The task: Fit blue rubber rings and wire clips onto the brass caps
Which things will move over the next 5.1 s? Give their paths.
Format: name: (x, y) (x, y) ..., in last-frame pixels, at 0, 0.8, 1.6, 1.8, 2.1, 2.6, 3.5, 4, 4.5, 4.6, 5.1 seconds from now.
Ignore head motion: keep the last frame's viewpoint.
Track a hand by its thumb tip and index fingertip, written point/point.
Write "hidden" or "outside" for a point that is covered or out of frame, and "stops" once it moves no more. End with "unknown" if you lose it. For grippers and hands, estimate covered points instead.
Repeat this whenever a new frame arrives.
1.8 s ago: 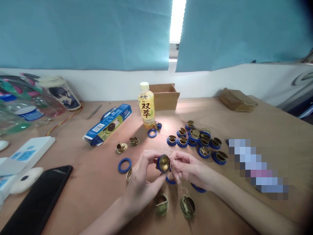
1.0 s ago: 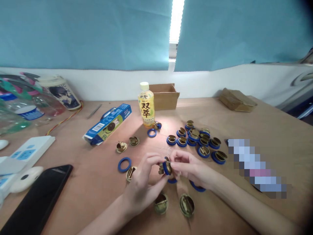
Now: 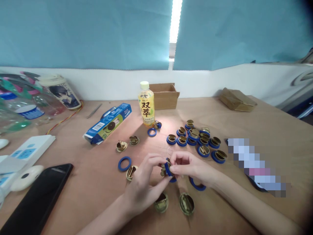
left hand: (167, 174)/(168, 164) (167, 174)/(172, 165) (168, 174)/(175, 164) (169, 174)/(174, 163) (169, 176)/(174, 164) (169, 175)/(174, 162) (170, 175)/(174, 163) (169, 176)/(175, 164) stops

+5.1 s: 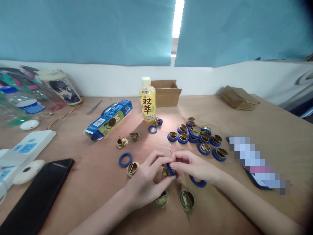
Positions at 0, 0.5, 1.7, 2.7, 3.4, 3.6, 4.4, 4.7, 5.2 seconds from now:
brass cap with blue rubber ring: (169, 170) (169, 170) (169, 171) (169, 171) (168, 168) (167, 168) (166, 165) stops
left hand: (170, 174)/(176, 163) (171, 175)/(176, 164) (171, 177)/(176, 165) (171, 176)/(175, 166) (170, 174)/(174, 166) (169, 173)/(173, 164) (168, 169)/(171, 160) (168, 169)/(171, 160) (167, 169)/(169, 156)
right hand: (168, 165)/(175, 170) (168, 166)/(175, 171) (168, 169)/(174, 173) (167, 168)/(174, 173) (167, 164)/(174, 170) (168, 161)/(174, 167) (169, 164)/(171, 165) (170, 158)/(174, 162) (173, 157)/(176, 158)

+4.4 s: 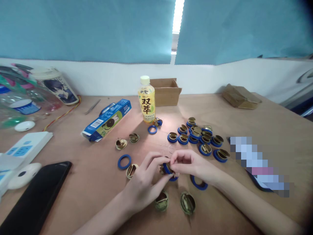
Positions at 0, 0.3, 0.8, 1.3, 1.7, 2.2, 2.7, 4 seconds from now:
left hand: (169, 172)/(172, 163) (168, 172)/(171, 163) (168, 172)/(169, 160) (167, 171)/(170, 162) (169, 173)/(172, 164) (168, 174)/(172, 166) (167, 175)/(172, 165) (165, 182)/(179, 175)
right hand: (169, 168)/(172, 168) (171, 162)/(175, 165) (173, 160)/(177, 161) (173, 167)/(173, 163) (174, 165)/(177, 165) (173, 164)/(179, 163) (169, 172)/(176, 169) (172, 187)/(180, 169)

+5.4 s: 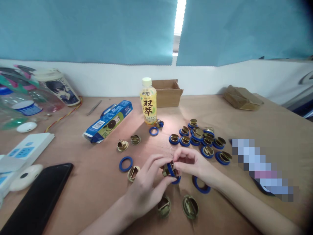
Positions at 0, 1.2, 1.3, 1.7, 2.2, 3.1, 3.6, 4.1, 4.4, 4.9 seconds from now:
right hand: (173, 165)/(176, 163) (171, 159)/(175, 165) (170, 160)/(175, 166) (170, 161)/(175, 169) (171, 161)/(176, 170) (174, 162)/(176, 170) stops

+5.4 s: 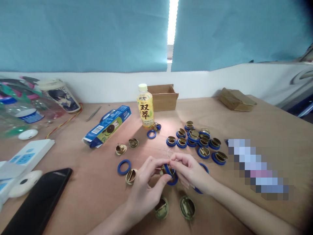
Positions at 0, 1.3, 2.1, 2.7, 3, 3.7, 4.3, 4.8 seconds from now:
left hand: (167, 174)/(171, 163) (163, 169)/(165, 164) (163, 175)/(168, 163) (161, 175)/(168, 165) (162, 175)/(167, 164) (161, 174)/(167, 164) (161, 174)/(167, 165) (162, 174)/(167, 162)
right hand: (168, 160)/(172, 168) (172, 159)/(181, 172) (172, 162)/(178, 175) (173, 166)/(178, 176) (174, 166)/(178, 176) (172, 168)/(176, 178) (172, 163)/(174, 177) (169, 170)/(173, 180)

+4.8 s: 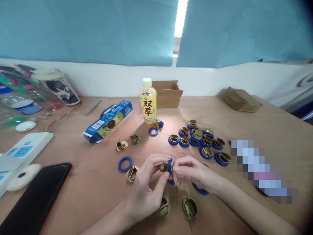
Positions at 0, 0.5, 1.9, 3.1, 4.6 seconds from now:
brass cap with blue rubber ring: (168, 166) (168, 168) (157, 177) (160, 160) (166, 168)
thin wire clip: hidden hidden (176, 151) (173, 157) (170, 169)
left hand: (166, 173)/(171, 162) (167, 175)/(172, 162) (166, 173)/(162, 179) (167, 169)/(162, 155) (171, 178)/(175, 159)
right hand: (173, 170)/(176, 180) (172, 170)/(177, 181) (180, 147)/(181, 160) (179, 160)/(177, 163) (171, 174)/(176, 180)

